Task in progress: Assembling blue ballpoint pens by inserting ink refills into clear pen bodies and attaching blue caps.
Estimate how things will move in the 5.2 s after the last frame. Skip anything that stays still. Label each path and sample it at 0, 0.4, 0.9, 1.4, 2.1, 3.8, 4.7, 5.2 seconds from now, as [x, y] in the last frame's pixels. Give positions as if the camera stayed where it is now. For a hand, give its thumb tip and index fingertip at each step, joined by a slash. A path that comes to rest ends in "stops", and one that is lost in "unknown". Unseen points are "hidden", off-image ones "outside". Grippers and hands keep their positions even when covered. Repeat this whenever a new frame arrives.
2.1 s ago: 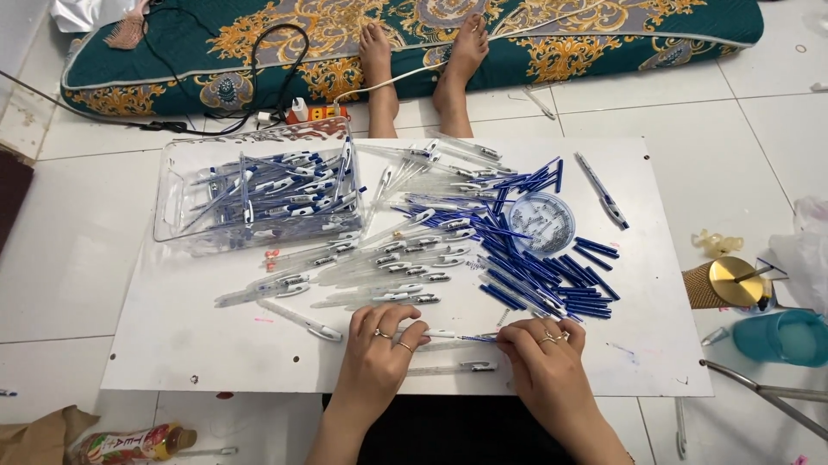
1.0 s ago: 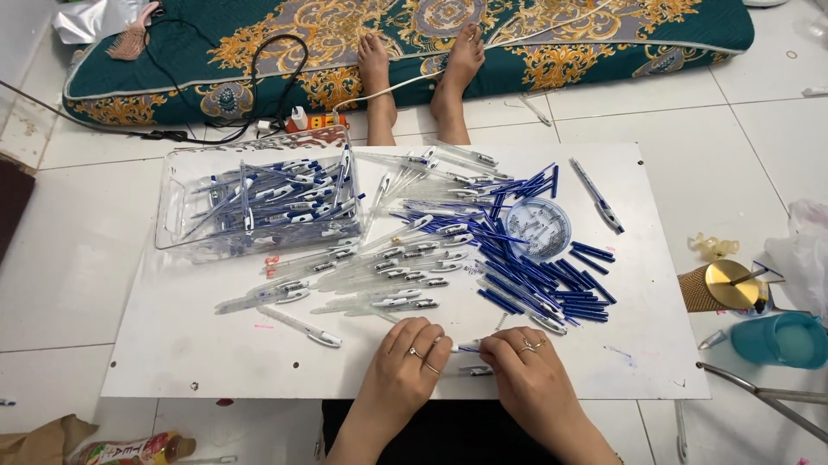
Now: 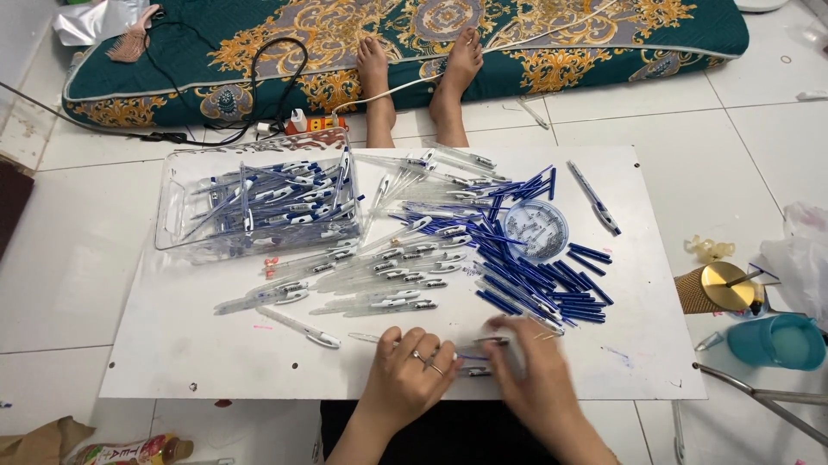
clear pen body with white clip: [399, 346] [385, 337] [384, 336] [385, 337] [399, 338] hidden hidden hidden
thin blue ink refill: [471, 358] [462, 336] [453, 324] [455, 325] [454, 337] hidden hidden hidden
short blue pen tube: hidden [493, 302] [494, 315] [496, 322] [469, 335] hidden hidden hidden
left hand: [458, 357]/[449, 347] [445, 339]/[437, 330] [434, 332]/[427, 323] [434, 333]/[427, 325] [439, 340]/[436, 313] [299, 313]/[297, 279] unknown
right hand: [486, 350]/[491, 324] [502, 312]/[510, 305] [505, 319]/[508, 314] [509, 324]/[509, 319] [482, 338]/[484, 332] unknown

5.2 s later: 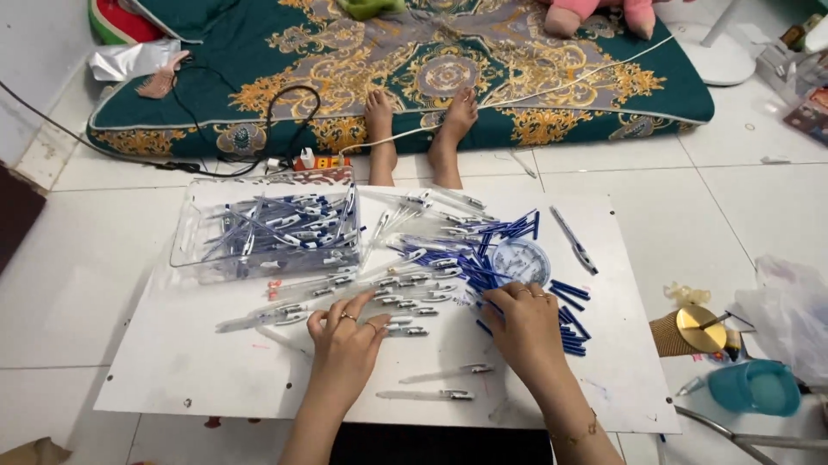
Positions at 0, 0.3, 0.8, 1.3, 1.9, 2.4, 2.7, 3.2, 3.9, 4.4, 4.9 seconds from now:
thin blue ink refill: hidden hidden hidden [548, 235] [493, 257] [444, 291] [440, 301] [439, 298] [438, 301] [440, 299] [427, 287]
left hand: [383, 333]/[387, 320] [382, 335]/[385, 320] [375, 336]/[384, 317] [467, 340]/[464, 329] [445, 315]/[440, 315] [419, 316]/[414, 310] [417, 312]/[413, 310] [418, 313]/[414, 313] [420, 312]/[416, 312] [421, 315]/[419, 314] [408, 308]/[408, 309]
right hand: [487, 312]/[486, 299] [492, 279]/[489, 266] [481, 266]/[483, 266] [531, 245]/[532, 243] [488, 259]/[488, 260] [461, 292]/[450, 290] [464, 287]/[455, 293] [472, 282]/[456, 287] [475, 282]/[458, 286] [460, 285]/[448, 268] [484, 290]/[476, 283]

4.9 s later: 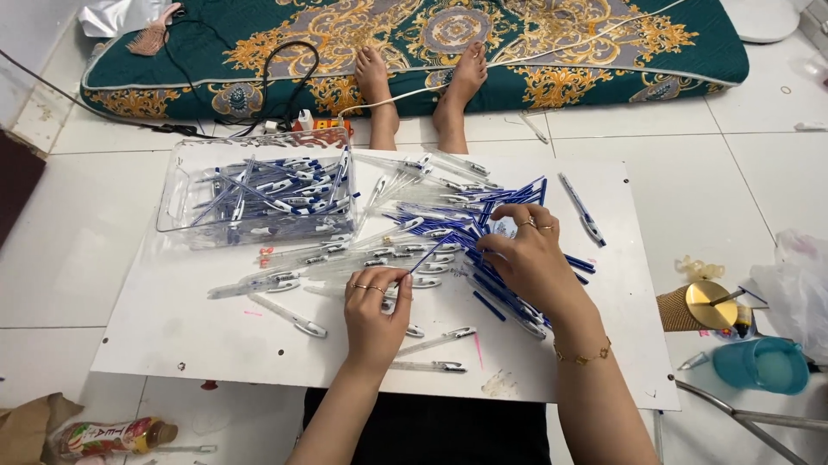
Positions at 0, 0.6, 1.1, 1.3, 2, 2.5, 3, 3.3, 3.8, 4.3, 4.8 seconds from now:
thin blue ink refill: [428, 254] [428, 256] [445, 269] [445, 270] [448, 273] [452, 278] [450, 260] [452, 263] [452, 267] [456, 264] [458, 261]
short blue pen tube: hidden hidden [528, 217] [504, 245] [481, 262] [479, 271] [480, 258] [483, 257] [484, 261] [489, 258] [491, 256]
left hand: [408, 276]/[408, 277] [409, 277]/[409, 280] [417, 280]/[420, 281] [418, 281]/[420, 281] [421, 282]/[421, 282] [430, 287]/[427, 286] [370, 278]/[365, 252] [359, 295]/[363, 278] [372, 297]/[377, 282] [382, 296]/[386, 281] [396, 296]/[392, 290]
right hand: [491, 258]/[482, 251] [512, 281]/[510, 272] [530, 226]/[525, 215] [513, 245]/[504, 241] [494, 257]/[488, 256] [487, 273]/[483, 267] [480, 262]/[478, 254] [489, 262]/[488, 254] [491, 265]/[489, 257] [494, 261]/[493, 254] [495, 252]/[490, 252]

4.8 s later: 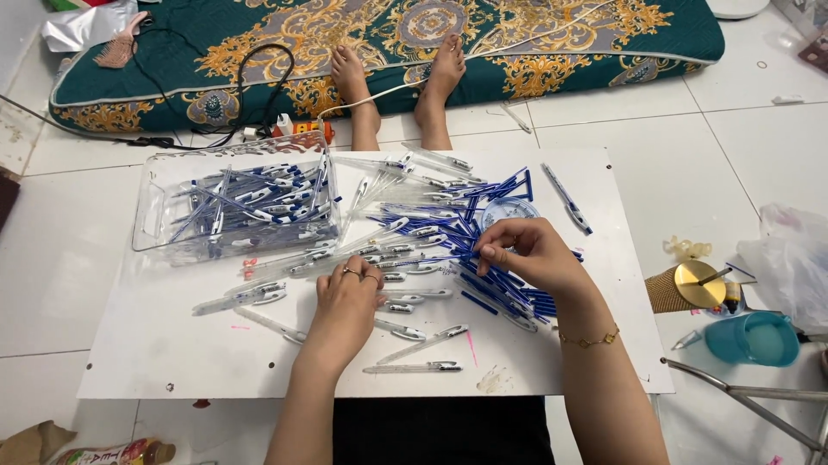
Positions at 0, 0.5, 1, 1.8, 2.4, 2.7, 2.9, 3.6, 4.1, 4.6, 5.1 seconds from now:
thin blue ink refill: [442, 261] [446, 260] [430, 267] [437, 272] [428, 283] [432, 275] hidden hidden hidden hidden hidden
short blue pen tube: [475, 254] [479, 252] [471, 256] [468, 260] [455, 268] [459, 246] hidden hidden hidden hidden hidden
clear pen body with white clip: [365, 278] [366, 280] [343, 290] [370, 296] [418, 288] [432, 274] [405, 277] hidden hidden hidden hidden
clear pen body with white clip: [384, 327] [384, 327] [384, 327] [384, 327] [384, 327] [384, 327] [384, 327] [384, 327] [380, 335] [378, 345] [401, 344]
left hand: [383, 300]/[379, 294] [373, 302]/[372, 297] [305, 308]/[303, 299] [332, 309]/[329, 302] [389, 309]/[387, 302] [408, 304]/[405, 295] [383, 289]/[382, 284] [274, 281]/[254, 267] [382, 341]/[389, 327] [376, 335]/[377, 318] [415, 344]/[418, 330]
right hand: [479, 250]/[475, 250] [485, 247]/[481, 246] [478, 257]/[477, 254] [475, 260]/[474, 255] [459, 269]/[453, 258] [468, 244]/[453, 203] [473, 237]/[479, 176] [504, 217]/[504, 199] [462, 278]/[457, 258] [456, 264]/[454, 265] [433, 341]/[431, 338]

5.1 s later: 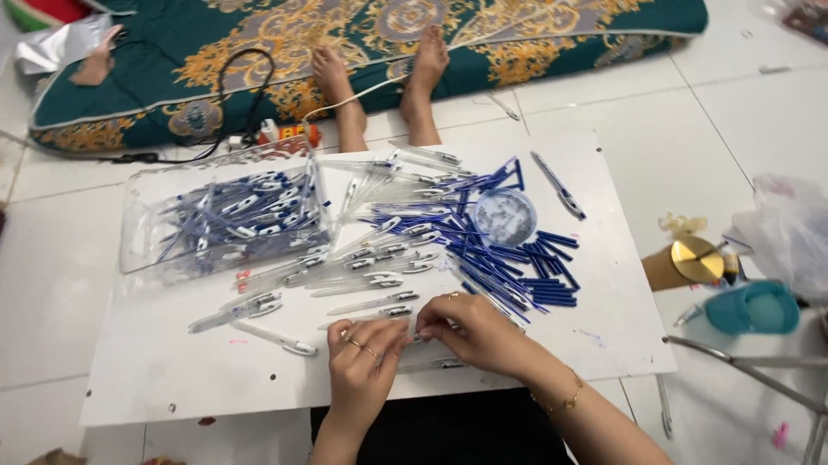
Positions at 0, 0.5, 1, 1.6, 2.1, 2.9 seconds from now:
left hand: [409, 340]/[410, 326] [391, 326]/[394, 316] [381, 312]/[380, 304] [388, 320]/[388, 312] [402, 326]/[401, 319] [405, 336]/[412, 321]
right hand: [427, 336]/[424, 332] [492, 303]/[490, 284] [532, 293]/[534, 286] [488, 309]/[485, 307] [475, 315]/[472, 313] [474, 325]/[473, 319]

